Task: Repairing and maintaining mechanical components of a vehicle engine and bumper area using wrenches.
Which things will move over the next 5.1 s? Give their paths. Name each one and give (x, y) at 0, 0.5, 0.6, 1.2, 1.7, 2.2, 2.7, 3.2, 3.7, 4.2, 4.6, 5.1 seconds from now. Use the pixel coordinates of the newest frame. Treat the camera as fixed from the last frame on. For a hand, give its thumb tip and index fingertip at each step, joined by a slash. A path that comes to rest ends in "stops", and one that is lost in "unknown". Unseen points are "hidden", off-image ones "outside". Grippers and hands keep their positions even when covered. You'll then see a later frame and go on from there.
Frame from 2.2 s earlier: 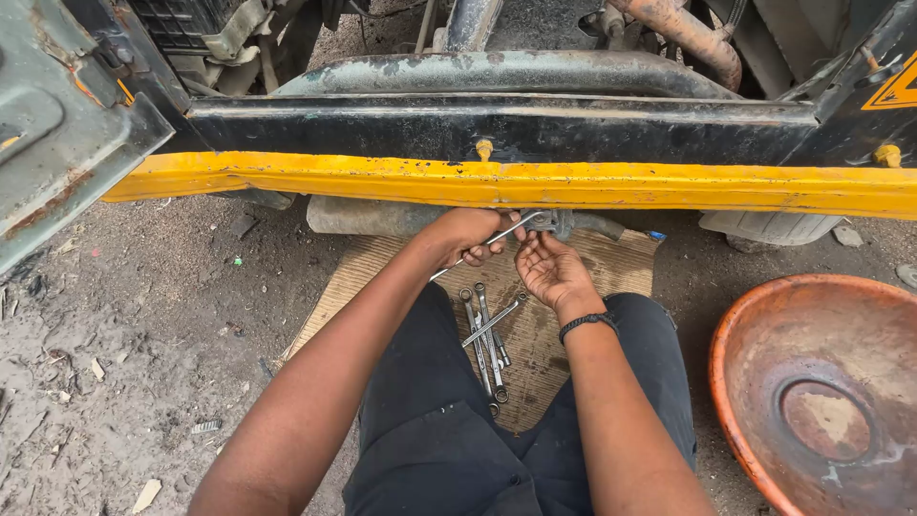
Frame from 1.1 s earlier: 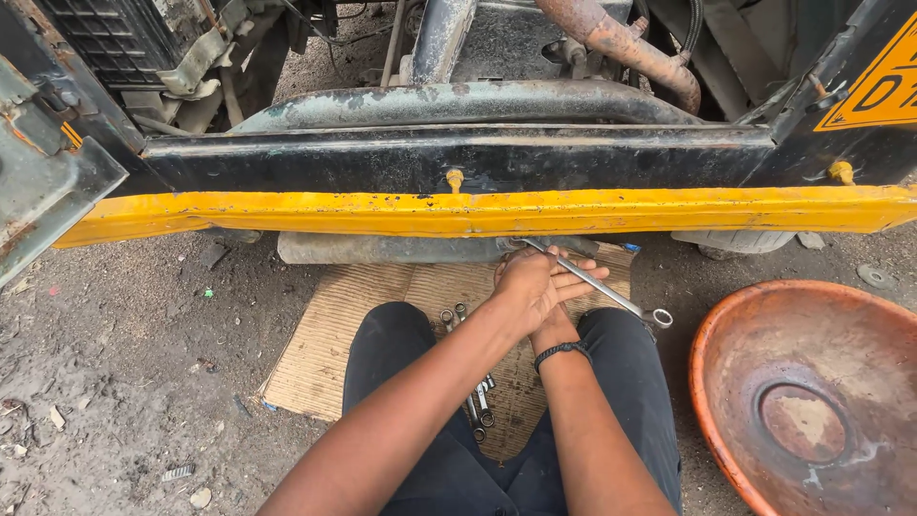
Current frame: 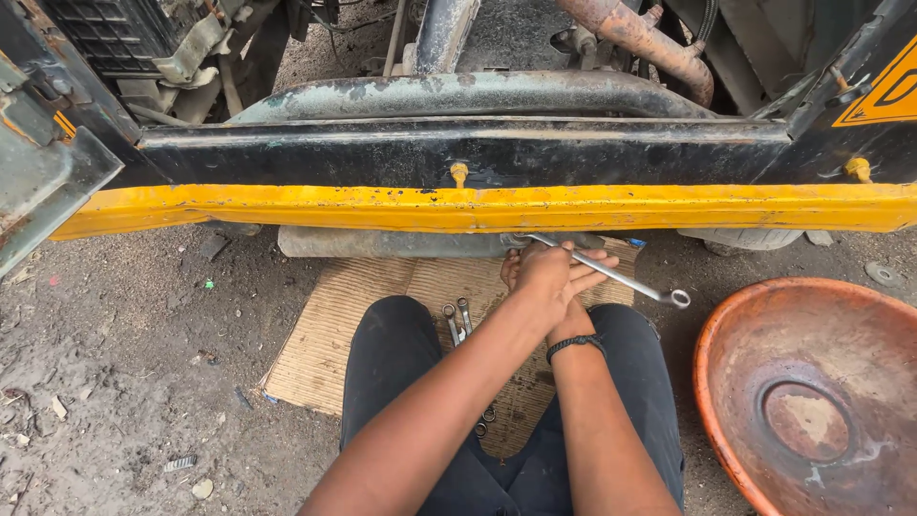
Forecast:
long silver ring wrench: (602, 268) (505, 238) (499, 234) (610, 289) (489, 314) (479, 355) stops
left hand: (566, 244)/(577, 247) (506, 240)/(515, 247) (491, 233)/(497, 243) (565, 236)/(576, 248) (494, 273)/(493, 288) (523, 227)/(516, 224) (526, 223)/(512, 223) (523, 223)/(514, 225) (520, 226)/(511, 232) (531, 230)/(518, 239) stops
right hand: (543, 253)/(530, 253) (530, 245)/(513, 247) (529, 241)/(519, 244) (527, 250)/(523, 249) (535, 245)/(527, 247) (522, 238)/(511, 238) (520, 236)/(511, 234) (522, 242)/(514, 238) (526, 240)/(518, 236) (524, 237)/(518, 232) (522, 243)/(516, 244) (525, 241)/(517, 241)

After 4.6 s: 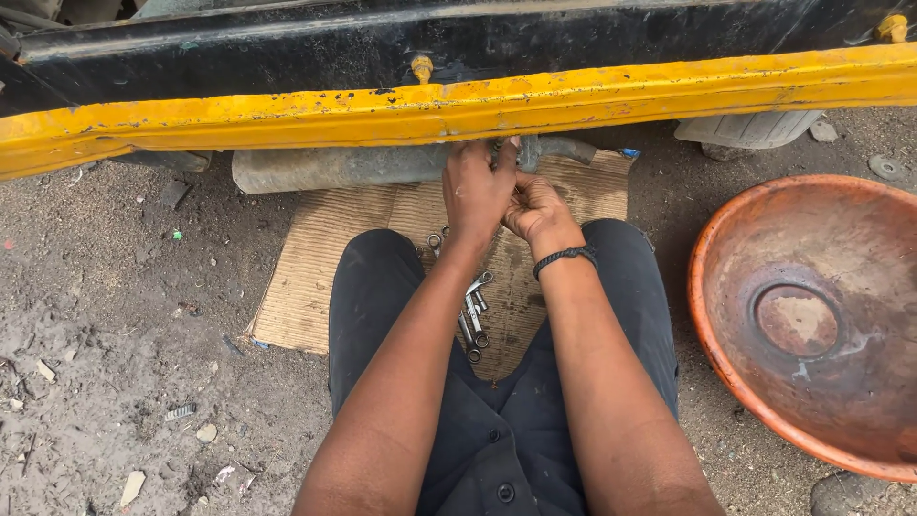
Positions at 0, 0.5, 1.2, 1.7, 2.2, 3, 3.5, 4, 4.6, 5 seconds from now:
left hand: (513, 143)/(493, 155) (510, 146)/(495, 158) (522, 157)/(509, 151) (525, 156)/(510, 155) (526, 155)/(510, 158) (530, 153)/(521, 153) (542, 160)/(527, 161) (552, 162)/(529, 160) (541, 165)/(525, 162) (538, 158)/(523, 154)
right hand: (506, 167)/(499, 169) (509, 164)/(500, 165) (520, 173)/(514, 173) (516, 169)/(505, 167) (510, 167)/(504, 167) (525, 166)/(519, 162) (526, 163)/(517, 162) (532, 168)/(520, 165) (530, 181)/(522, 169) (523, 182)/(515, 176)

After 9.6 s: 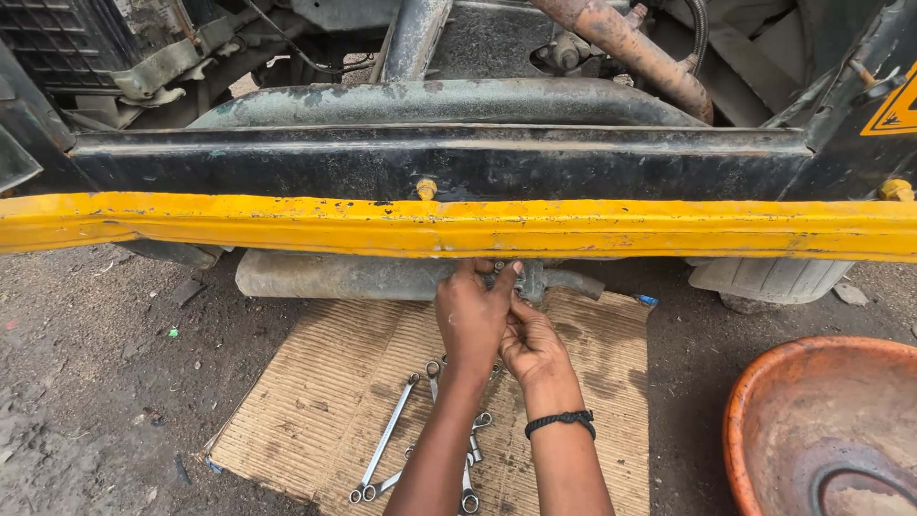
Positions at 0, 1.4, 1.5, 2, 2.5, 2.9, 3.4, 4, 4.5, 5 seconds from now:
left hand: (514, 267)/(494, 269) (515, 268)/(509, 262) (516, 269)/(509, 263) (515, 266)/(509, 263) (514, 265)/(506, 263) (512, 274)/(508, 266) (512, 273)/(503, 267) (516, 271)/(506, 263) (518, 275)/(509, 268) (520, 282)/(520, 265)

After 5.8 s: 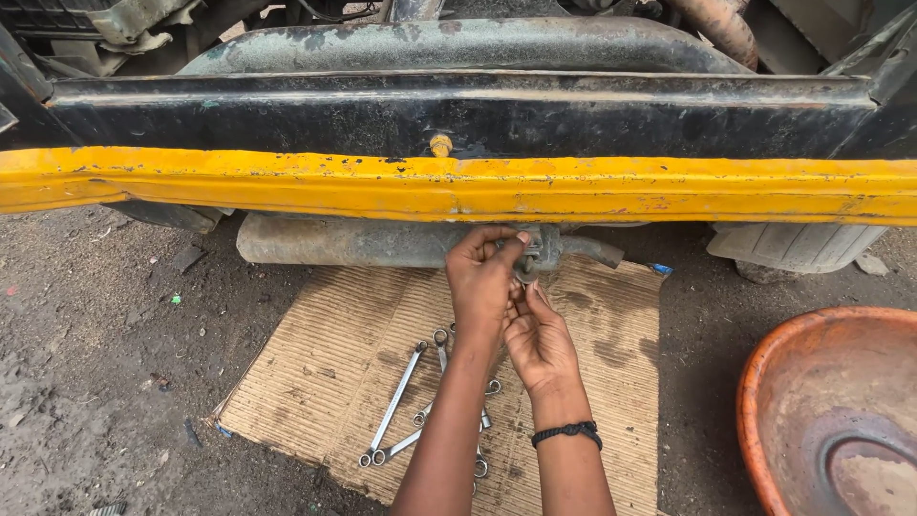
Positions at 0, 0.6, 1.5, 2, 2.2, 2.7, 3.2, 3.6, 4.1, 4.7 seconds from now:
bolt with large round washer: (523, 280) (558, 298) (541, 283) (641, 316) (664, 337) (637, 330) (635, 325) (639, 330) (653, 330) (661, 327)
small metal nut: hidden (523, 249) (523, 266) (616, 295) (636, 320) (619, 316) (616, 315) (625, 322) (629, 312) (633, 305)
left hand: (527, 240)/(520, 238) (528, 260)/(522, 240) (530, 279)/(527, 262) (620, 306)/(618, 281) (638, 325)/(630, 310) (623, 308)/(616, 295) (616, 309)/(606, 310) (622, 317)/(612, 315) (634, 307)/(629, 302) (635, 282)/(617, 288)
right hand: (534, 286)/(527, 276) (566, 304)/(556, 295) (545, 284)/(537, 280) (639, 318)/(629, 308) (662, 335)/(651, 324) (643, 329)/(627, 323) (637, 324)/(624, 321) (639, 328)/(627, 320) (659, 319)/(649, 313) (661, 310)/(650, 307)

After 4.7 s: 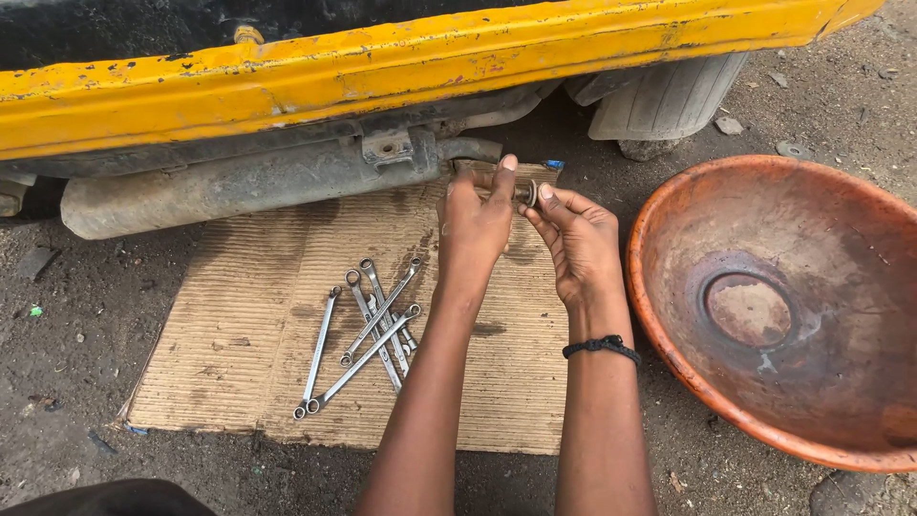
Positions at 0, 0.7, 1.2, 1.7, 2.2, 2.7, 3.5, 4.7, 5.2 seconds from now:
long silver ring wrench: (364, 358) (364, 358) (364, 358) (364, 358) (356, 346) (417, 279) (448, 288) hidden hidden
short silver ring wrench: (381, 311) (381, 311) (381, 311) (381, 311) (381, 311) (352, 297) (379, 297) hidden hidden
bolt with large round washer: (529, 192) (541, 195) (688, 231) (671, 332) (671, 332) (671, 332) hidden hidden hidden
left hand: (513, 168)/(501, 180) (537, 186)/(518, 155) (544, 241)/(542, 235) (293, 314)/(292, 316) (370, 344)/(359, 342) (342, 320)/(353, 324) (384, 324)/(372, 330) (235, 78)/(253, 62) outside
right hand: (544, 191)/(535, 192) (562, 201)/(556, 195) (710, 239)/(696, 237) (488, 253)/(480, 227) (403, 333)/(396, 317) (465, 262)/(482, 237) (475, 243)/(471, 239) unknown

